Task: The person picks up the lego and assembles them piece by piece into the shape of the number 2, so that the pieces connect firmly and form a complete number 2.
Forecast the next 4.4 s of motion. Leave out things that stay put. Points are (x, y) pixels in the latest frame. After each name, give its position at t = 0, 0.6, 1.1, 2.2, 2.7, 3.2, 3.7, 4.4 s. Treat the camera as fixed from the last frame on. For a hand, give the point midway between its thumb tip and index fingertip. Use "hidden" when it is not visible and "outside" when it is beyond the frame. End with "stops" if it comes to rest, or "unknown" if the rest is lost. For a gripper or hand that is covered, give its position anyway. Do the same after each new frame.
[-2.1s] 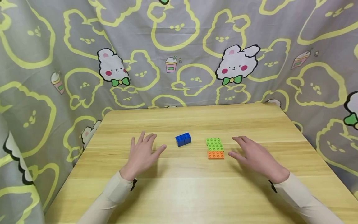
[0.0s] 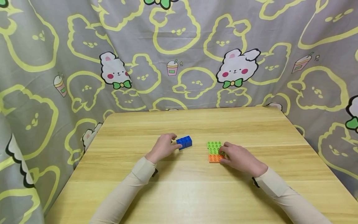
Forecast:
blue square lego brick: (181, 143) (182, 143) (180, 144) (180, 146) (182, 147) (185, 149) (189, 151) (194, 155)
orange flat lego plate: (216, 159) (216, 159) (214, 160) (209, 161) (207, 162) (205, 163) stops
left hand: (180, 142) (181, 144) (180, 145) (179, 147) (182, 148) (185, 149) (189, 151) (194, 155)
right hand: (220, 160) (220, 161) (218, 162) (213, 162) (210, 164) (209, 164) stops

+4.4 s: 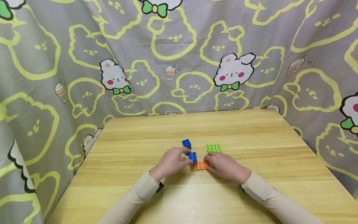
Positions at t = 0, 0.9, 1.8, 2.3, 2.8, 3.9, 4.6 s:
left hand: (193, 158) (195, 161) (196, 163) stops
right hand: (206, 167) (206, 168) (206, 168) (205, 167) (201, 165) (198, 163) (198, 164)

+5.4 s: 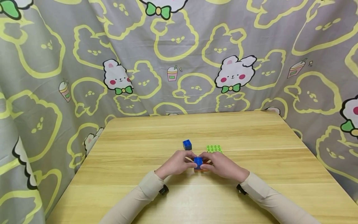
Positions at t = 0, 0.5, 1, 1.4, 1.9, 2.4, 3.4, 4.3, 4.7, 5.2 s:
right hand: (198, 164) (199, 165) (199, 165) (199, 165) (199, 165) (199, 165) (199, 165) (199, 166) (208, 155) (215, 151)

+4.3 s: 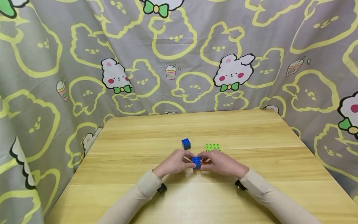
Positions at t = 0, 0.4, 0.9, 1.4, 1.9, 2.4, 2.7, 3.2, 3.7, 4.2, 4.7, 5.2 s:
green flat lego plate: hidden (213, 154) (213, 154) (214, 153) (214, 154) (215, 155) (214, 155) (215, 154) (214, 153) (212, 151) (209, 149) (205, 151)
left hand: (197, 164) (196, 163) (196, 163) (196, 163) (196, 164) (196, 163) (196, 163) (197, 163) (197, 163) (197, 162) (196, 155) (197, 154)
right hand: (198, 165) (207, 154) (214, 150) (217, 152) (217, 154) (217, 156) (218, 156) (218, 156) (218, 154) (215, 153) (212, 152) (209, 154)

